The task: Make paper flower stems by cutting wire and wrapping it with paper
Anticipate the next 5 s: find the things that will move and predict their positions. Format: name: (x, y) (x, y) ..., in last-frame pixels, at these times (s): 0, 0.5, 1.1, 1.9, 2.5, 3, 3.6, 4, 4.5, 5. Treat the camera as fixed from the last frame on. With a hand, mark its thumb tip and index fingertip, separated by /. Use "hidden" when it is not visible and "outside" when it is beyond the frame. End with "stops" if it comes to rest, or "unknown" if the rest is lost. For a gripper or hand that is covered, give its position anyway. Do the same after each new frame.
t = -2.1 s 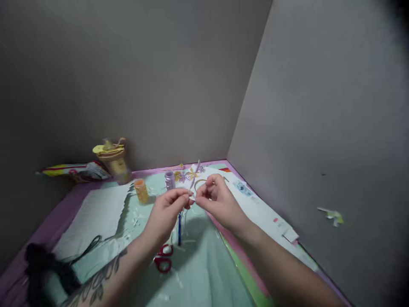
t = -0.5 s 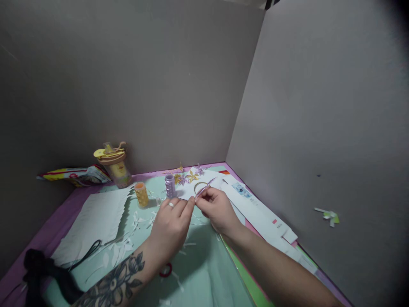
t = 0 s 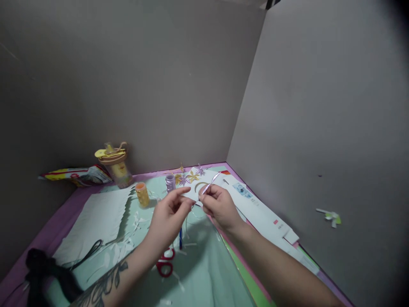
purple paper strip stem: (210, 182) (202, 192) (200, 188) (193, 197) (191, 192) (191, 188) (190, 189) (190, 187) (193, 184) (194, 182)
single thin wire: (191, 217) (188, 226) (198, 220) (189, 225) hidden hidden hidden hidden hidden (186, 224)
left hand: (192, 199)/(192, 190) (195, 208)/(194, 210) (198, 209)/(198, 204) (187, 201)/(189, 206) (190, 205)/(194, 209) (195, 200)/(197, 199) (205, 206)/(203, 210) (200, 204)/(199, 210) (202, 207)/(201, 216) (193, 196)/(194, 195)
right hand: (199, 196)/(204, 197) (195, 207)/(199, 207) (198, 195)/(203, 201) (196, 202)/(195, 206) (198, 202)/(194, 206) (203, 195)/(201, 199) (200, 196)/(200, 200) (201, 197)/(199, 201) (199, 197)/(198, 203) (197, 196)/(200, 201)

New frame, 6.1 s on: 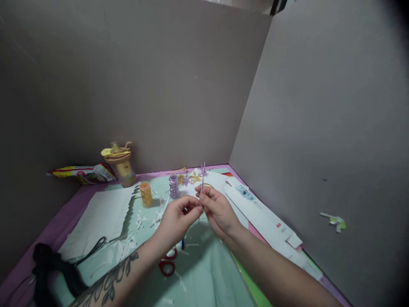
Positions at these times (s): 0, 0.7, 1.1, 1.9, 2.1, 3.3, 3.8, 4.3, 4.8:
purple paper strip stem: (203, 180) (209, 184) (210, 186) (211, 185) (212, 186) (210, 186) (205, 185) (201, 180) (210, 185)
single thin wire: (197, 223) (197, 219) hidden hidden hidden (193, 230) (193, 230) (196, 223) (192, 215)
left hand: (202, 207)/(201, 210) (200, 206)/(204, 204) (203, 210)/(201, 211) (204, 211)/(201, 211) (204, 211)/(202, 212) (204, 212)/(203, 205) (204, 218)/(201, 217) (203, 212)/(203, 211) (195, 199)/(194, 192)
right hand: (200, 196)/(201, 194) (202, 198)/(208, 200) (201, 200)/(206, 198) (201, 200)/(207, 200) (201, 203)/(208, 201) (204, 198)/(203, 197) (202, 201)/(200, 205) (196, 203)/(200, 204) (232, 189)/(228, 185)

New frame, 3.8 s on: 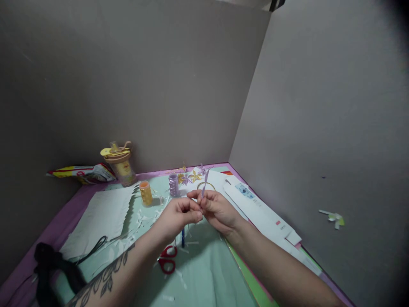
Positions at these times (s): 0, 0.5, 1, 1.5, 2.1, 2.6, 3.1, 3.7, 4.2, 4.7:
purple paper strip stem: (205, 184) (201, 179) (210, 184) (217, 188) stops
single thin wire: (193, 229) (196, 222) (191, 214) (191, 213) (191, 211) hidden hidden hidden hidden hidden
left hand: (204, 217)/(200, 216) (202, 211)/(202, 210) (195, 198)/(194, 191) (194, 197)/(194, 191) (189, 193)/(189, 188) (154, 205)/(151, 209) outside outside unknown
right hand: (201, 199)/(199, 204) (195, 202)/(200, 203) (232, 188)/(228, 184) (230, 195)/(225, 194) (226, 193)/(223, 194) (212, 210)/(211, 216) (200, 291)/(188, 298) (201, 298)/(190, 303) (201, 300)/(191, 306) outside/(180, 286)

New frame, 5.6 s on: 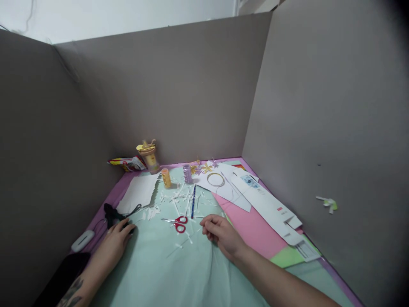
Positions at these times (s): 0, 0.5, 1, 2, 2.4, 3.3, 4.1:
black and green pliers: (113, 214) (128, 209) (149, 202) (208, 213) (204, 211) (187, 219) (168, 222)
single thin wire: (185, 240) (186, 242) (189, 237) (194, 229) (184, 220) (112, 244) (159, 219)
right hand: (204, 221)/(202, 225) (204, 222)/(201, 226) (215, 249)/(203, 256) (199, 222)/(196, 229) (199, 225)/(199, 206) (198, 241)/(194, 228) (174, 248)/(171, 227)

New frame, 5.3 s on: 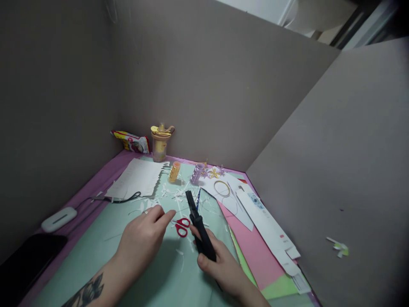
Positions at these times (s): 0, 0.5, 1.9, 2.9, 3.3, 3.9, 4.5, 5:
black and green pliers: (198, 225) (203, 222) (190, 234) (204, 221) (214, 214) (182, 270) (175, 290) (184, 279)
single thin wire: (173, 218) hidden (120, 242) hidden hidden hidden hidden hidden
left hand: (163, 219)/(172, 213) (169, 223)/(179, 216) (170, 222)/(176, 219) (160, 216)/(168, 213) (157, 213)/(164, 211) (178, 220)/(176, 221) (146, 198)/(150, 194) unknown
right hand: (198, 257)/(190, 227) (198, 249)/(192, 227) (185, 270)/(179, 242) (202, 247)/(198, 239) (210, 237)/(207, 229) outside/(186, 295) outside outside

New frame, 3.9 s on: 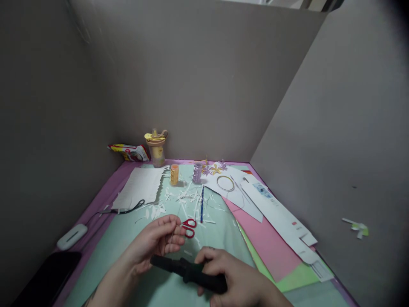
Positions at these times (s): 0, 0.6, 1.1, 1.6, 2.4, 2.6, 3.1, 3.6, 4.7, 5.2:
black and green pliers: (189, 272) (184, 293) (191, 282) (196, 274) (197, 272) (198, 270) (200, 261) (206, 243) (213, 228) (212, 229)
bunch of thin wires: hidden hidden hidden hidden hidden hidden hidden (108, 140) (145, 203) (139, 201)
black wrist strap: (131, 209) (131, 209) (131, 209) (131, 209) (131, 209) (131, 209) (111, 184) (105, 189) stops
left hand: (180, 223)/(179, 224) (148, 206)/(153, 200) unknown
right hand: outside/(195, 297) outside outside outside outside outside outside/(212, 298) (226, 300)/(216, 285) (226, 271)/(219, 265) (224, 269)/(218, 265)

